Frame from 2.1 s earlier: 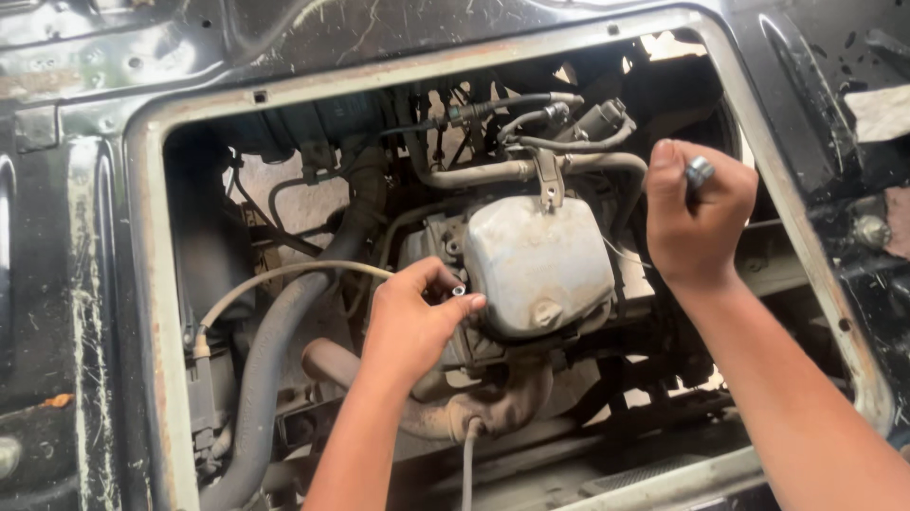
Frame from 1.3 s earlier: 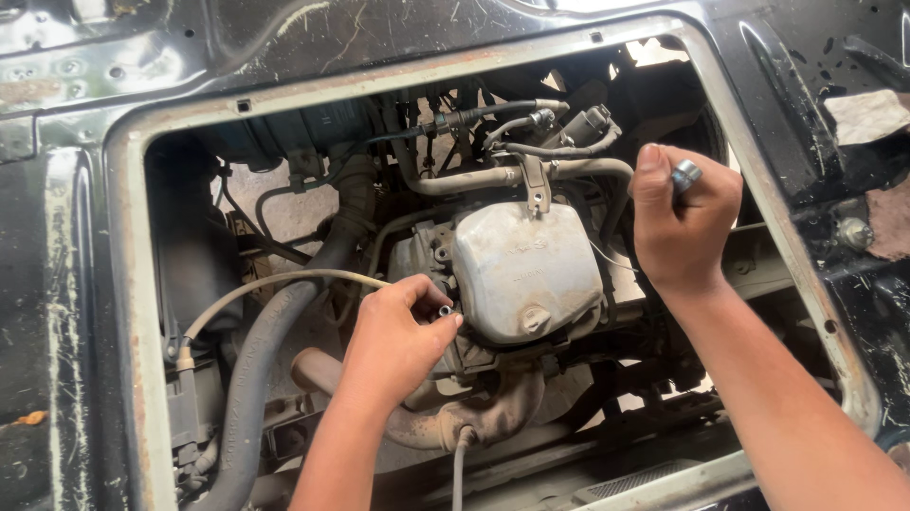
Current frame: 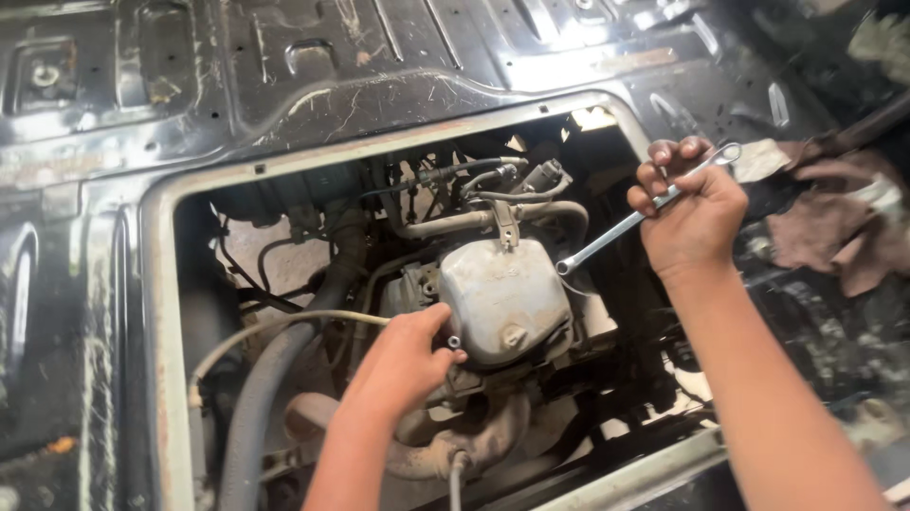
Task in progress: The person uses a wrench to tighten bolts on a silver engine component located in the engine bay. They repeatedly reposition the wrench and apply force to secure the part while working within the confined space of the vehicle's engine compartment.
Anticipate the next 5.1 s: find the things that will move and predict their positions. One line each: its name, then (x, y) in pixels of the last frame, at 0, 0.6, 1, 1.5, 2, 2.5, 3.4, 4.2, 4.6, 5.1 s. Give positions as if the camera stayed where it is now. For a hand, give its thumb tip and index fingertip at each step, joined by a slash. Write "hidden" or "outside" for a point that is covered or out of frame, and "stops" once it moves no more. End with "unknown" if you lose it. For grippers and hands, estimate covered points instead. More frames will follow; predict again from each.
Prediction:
silver ring wrench: (647, 209) (625, 236) (769, 466) (649, 445) (605, 380) (581, 359) (558, 312) (557, 338) (553, 334) (547, 323)
small metal socket: (454, 342) (464, 329) (475, 333) (471, 334) (474, 334) (475, 330) (474, 329) (471, 334) (472, 342) (463, 335)
left hand: (460, 352)/(444, 334) (463, 339)/(460, 318) (470, 340)/(468, 323) (467, 341)/(464, 323) (467, 346)/(465, 327) (467, 336)/(467, 323) (468, 339)/(466, 326) (472, 337)/(465, 341) (463, 343)/(462, 338) (466, 323)/(456, 327)
right hand: (684, 180)/(691, 154) (636, 204)/(606, 146) (753, 426)/(706, 376) outside (681, 416)/(644, 384) (650, 383)/(614, 362) (595, 307)/(624, 315) (592, 339)/(614, 352) (596, 333)/(601, 322) (589, 334)/(598, 317)

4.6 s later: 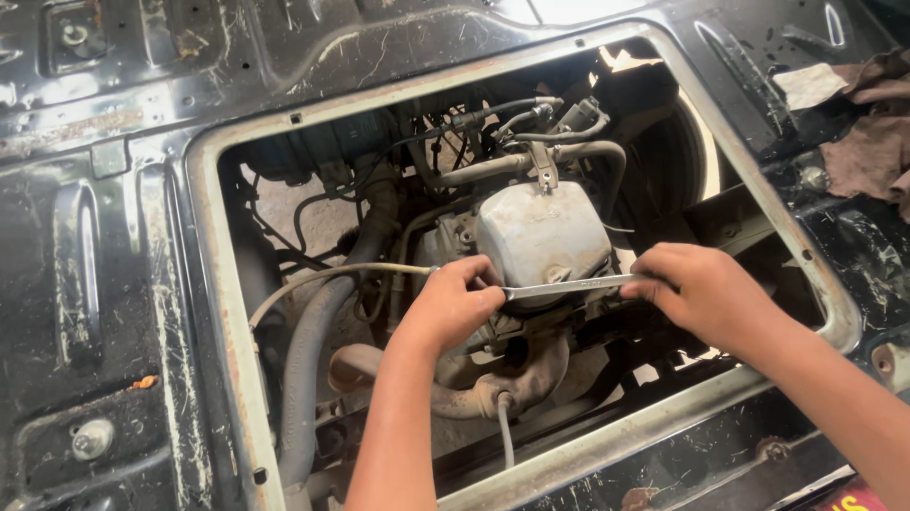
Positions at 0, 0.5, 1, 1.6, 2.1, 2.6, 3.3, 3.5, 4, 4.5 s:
silver ring wrench: (586, 284) (580, 272) (578, 294) (550, 322) (551, 243) (557, 257) (557, 256) (553, 254) (551, 251) (547, 242)
small metal socket: (505, 294) (495, 287) (486, 280) (472, 257) (480, 292) (486, 300) (485, 305) (483, 304) (481, 307) hidden
left hand: (497, 294)/(494, 291) (499, 275)/(488, 280) (481, 292)/(489, 283) (464, 267)/(477, 249) (477, 299)/(470, 290) (484, 312)/(479, 299) (484, 310)/(478, 306) (482, 309)/(478, 305) (479, 310)/(474, 306) (487, 307)/(471, 316)
right hand: (631, 280)/(635, 270) (624, 281)/(632, 264) (619, 306)/(631, 301) (577, 360)/(576, 376) (577, 226)/(591, 214) (587, 243)/(598, 226) (583, 238)/(598, 226) (582, 237)/(596, 225) (577, 233)/(589, 220) (566, 227)/(582, 210)

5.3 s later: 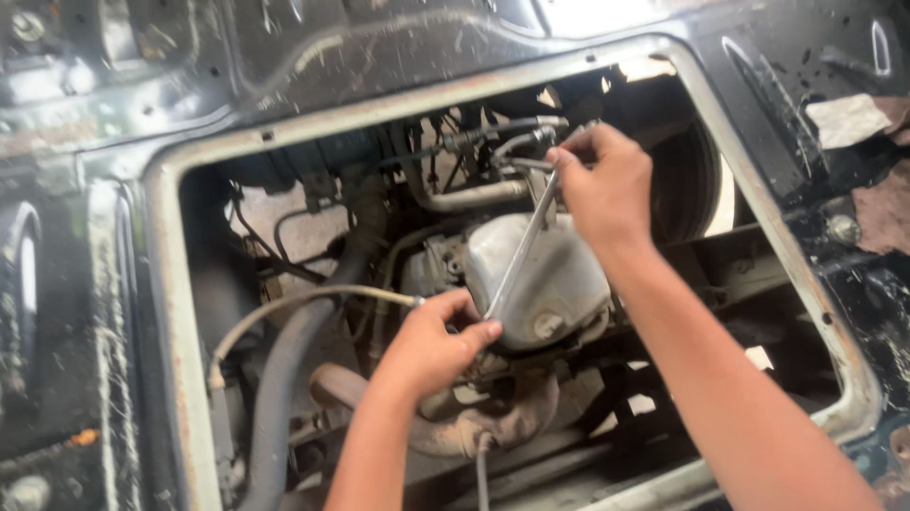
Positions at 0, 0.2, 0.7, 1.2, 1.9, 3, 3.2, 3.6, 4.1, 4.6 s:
silver ring wrench: (530, 231) (526, 241) (537, 262) (483, 276) (406, 297) (384, 285) (382, 291) (387, 288) (377, 295) (403, 363)
small metal socket: hidden hidden hidden hidden hidden hidden (469, 325) (477, 318) (470, 312) (468, 304)
left hand: (497, 327)/(474, 333) (505, 329)/(492, 327) (526, 318)/(513, 325) (545, 316)/(525, 295) (497, 305)/(479, 310) (450, 298)/(469, 327) (433, 294)/(440, 323) (331, 268)/(318, 258) (292, 278)/(292, 291) (347, 412)/(324, 446)
right hand: (552, 151)/(561, 154) (547, 138)/(552, 140) (543, 117)/(551, 136) (369, 164)/(387, 185) (473, 277)/(453, 251) (487, 332)/(482, 321) (479, 336)/(476, 322) (487, 326)/(484, 316) (481, 317)/(478, 304) (492, 292)/(474, 284)

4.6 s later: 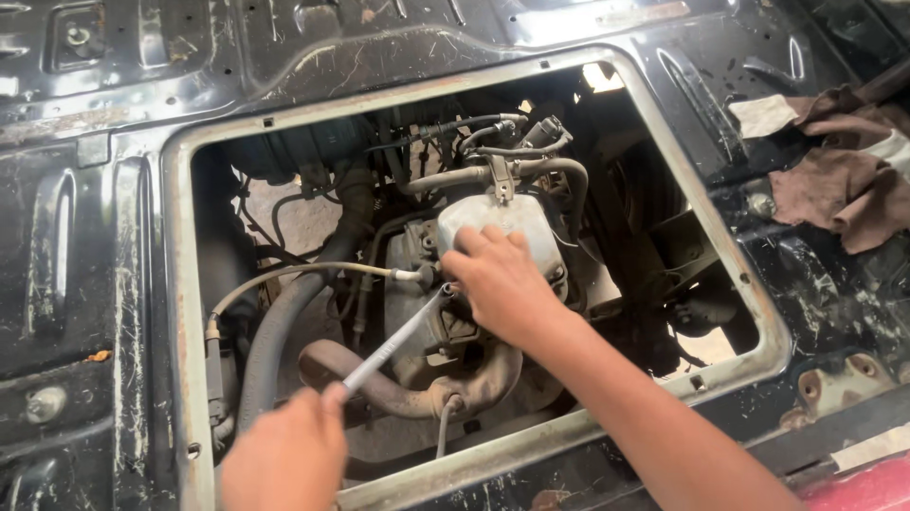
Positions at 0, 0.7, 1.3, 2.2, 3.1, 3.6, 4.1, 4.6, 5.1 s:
silver ring wrench: (388, 348) (478, 374) (516, 352) (549, 363) (551, 294) (500, 224) (342, 222) (391, 257) (382, 266)
left hand: (333, 390)/(310, 423) (520, 445)/(502, 458) (605, 419)/(565, 409) (469, 298)/(464, 296) (468, 299)/(452, 305) (474, 301)/(473, 294) (481, 290)/(476, 289) (472, 305)/(470, 288) (460, 305)/(461, 298)
right hand: (470, 280)/(454, 271) (465, 284)/(455, 282) (466, 325)/(461, 292) (481, 325)/(482, 297) (624, 296)/(616, 282) (533, 171)/(511, 156) (345, 235)/(352, 199) (389, 257)/(358, 220) (475, 306)/(475, 300)

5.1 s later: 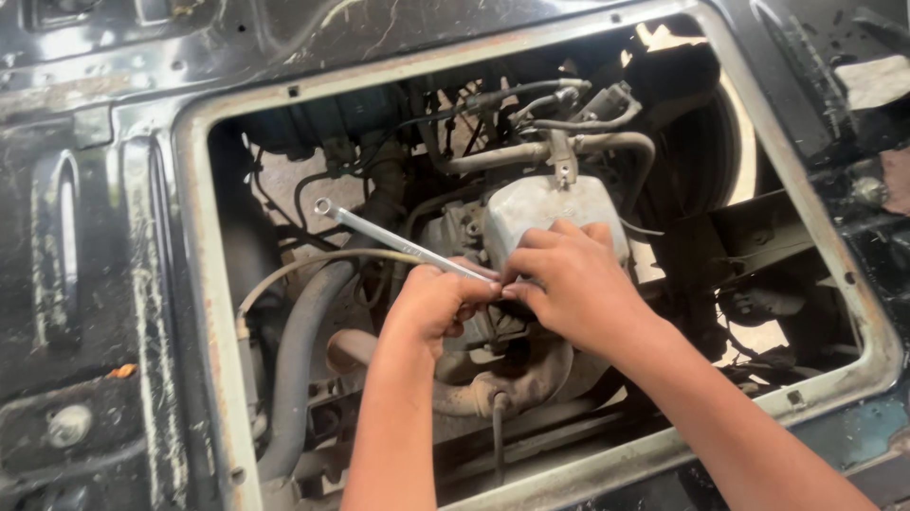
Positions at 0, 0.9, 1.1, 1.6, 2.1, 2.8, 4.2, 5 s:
silver ring wrench: (409, 247) (416, 242) (414, 243) (402, 266) (472, 356) (539, 366) (554, 222) (435, 248)
left hand: (493, 289)/(493, 281) (441, 240)/(453, 251) (393, 219)/(414, 234) (333, 233)/(330, 242) (468, 432)/(454, 458) (591, 439)/(547, 434) (520, 297)/(502, 292) (523, 300)/(515, 293)
right hand: (513, 293)/(513, 287) (524, 302)/(512, 289) (528, 306)/(519, 296) (513, 298)/(508, 291) (525, 296)/(491, 263) (506, 341)/(486, 274) (607, 162)/(598, 146) (491, 267)/(474, 242)

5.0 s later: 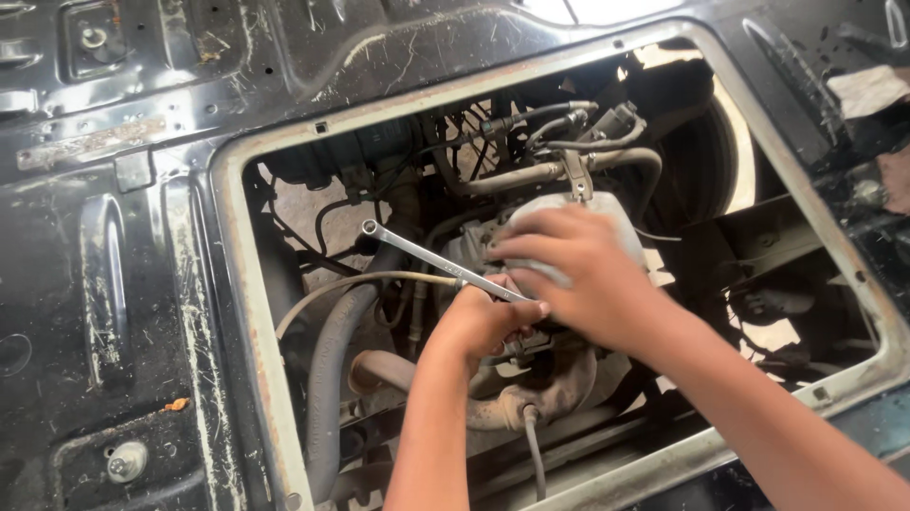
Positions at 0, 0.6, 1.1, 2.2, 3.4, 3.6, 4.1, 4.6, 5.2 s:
silver ring wrench: (449, 265) (438, 267) (440, 261) (437, 243) (430, 263) (437, 304) (526, 355) (565, 333) (571, 345)
small metal socket: hidden hidden hidden (520, 299) hidden hidden hidden (509, 278) (509, 278)
left hand: (539, 312)/(530, 305) (529, 307)/(511, 309) (524, 299)/(507, 305) (460, 239)/(480, 261) (353, 245)/(341, 235) (376, 307)/(348, 312) (553, 431)/(544, 447) (631, 430)/(626, 419) (494, 256)/(476, 282)
right hand: (511, 282)/(493, 259) (576, 324)/(553, 309) (571, 344)/(535, 314) (565, 331)/(531, 301) (565, 296)/(525, 270) (565, 297)/(520, 270) (560, 296)/(508, 267) (555, 322)/(572, 298) (559, 357)/(579, 354)

